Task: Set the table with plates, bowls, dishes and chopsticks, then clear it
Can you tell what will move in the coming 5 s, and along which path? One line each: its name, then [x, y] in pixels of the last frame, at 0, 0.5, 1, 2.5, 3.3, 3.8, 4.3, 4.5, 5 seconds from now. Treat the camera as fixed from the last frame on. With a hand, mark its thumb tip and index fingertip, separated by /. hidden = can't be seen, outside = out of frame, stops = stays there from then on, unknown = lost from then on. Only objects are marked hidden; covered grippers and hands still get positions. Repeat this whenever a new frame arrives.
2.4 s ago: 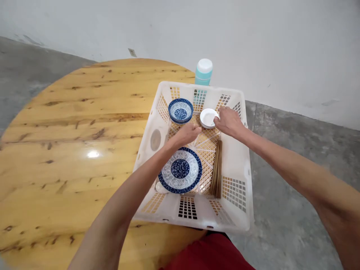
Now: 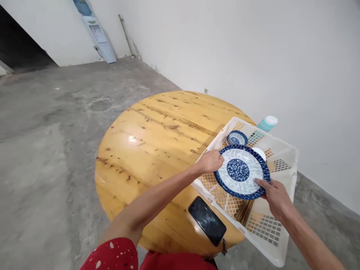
blue and white patterned plate: [240, 171] [187, 206] [156, 238] outside [131, 232] [155, 163] [167, 138] [168, 132] [169, 130]
stack of blue and white plates: [240, 173] [187, 208] [156, 240] outside [131, 234] [155, 164] [166, 139] [168, 133] [168, 131]
right hand: [253, 179]/[254, 181] [211, 210]/[210, 197] [173, 239]/[175, 227] outside [141, 239]/[147, 233] [165, 167]/[165, 169] [173, 143]/[173, 146] [174, 138]/[173, 140] [175, 135]/[173, 138]

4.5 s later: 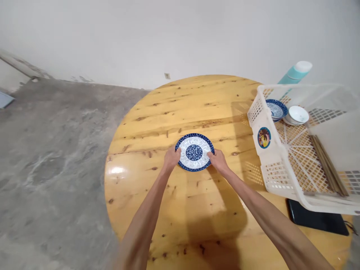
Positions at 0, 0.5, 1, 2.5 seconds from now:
left hand: [179, 148]/[180, 152] [177, 145]/[178, 148] [147, 217]/[150, 210] outside
right hand: [208, 154]/[208, 157] [206, 150]/[205, 154] [212, 158]/[216, 165] outside

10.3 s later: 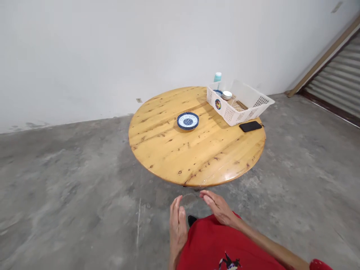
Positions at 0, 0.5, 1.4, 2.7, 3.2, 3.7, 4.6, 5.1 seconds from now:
blue and white patterned plate: [188, 121] [188, 121] [188, 121] [188, 117] [210, 135] [209, 148] stops
left hand: [180, 208]/[182, 198] [173, 204]/[175, 201] [173, 154]/[174, 156] [179, 116]/[176, 116] [199, 131]/[197, 132] [198, 142]/[197, 143] [199, 143]/[196, 146] [195, 143]/[194, 147]
right hand: [205, 197]/[199, 194] [206, 196]/[203, 197] [203, 155]/[200, 158] [198, 121]/[198, 121] [221, 141]/[220, 141] [219, 155]/[218, 155] [217, 153]/[216, 158] [227, 156]/[224, 161]

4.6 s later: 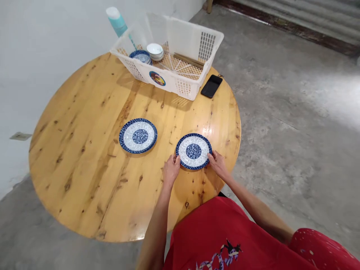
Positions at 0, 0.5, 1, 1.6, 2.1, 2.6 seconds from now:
right hand: [208, 154]/[210, 158] [221, 150]/[220, 154] [213, 153]/[213, 156] [208, 157]/[210, 161] [208, 156]/[210, 161] [229, 163]/[227, 166]

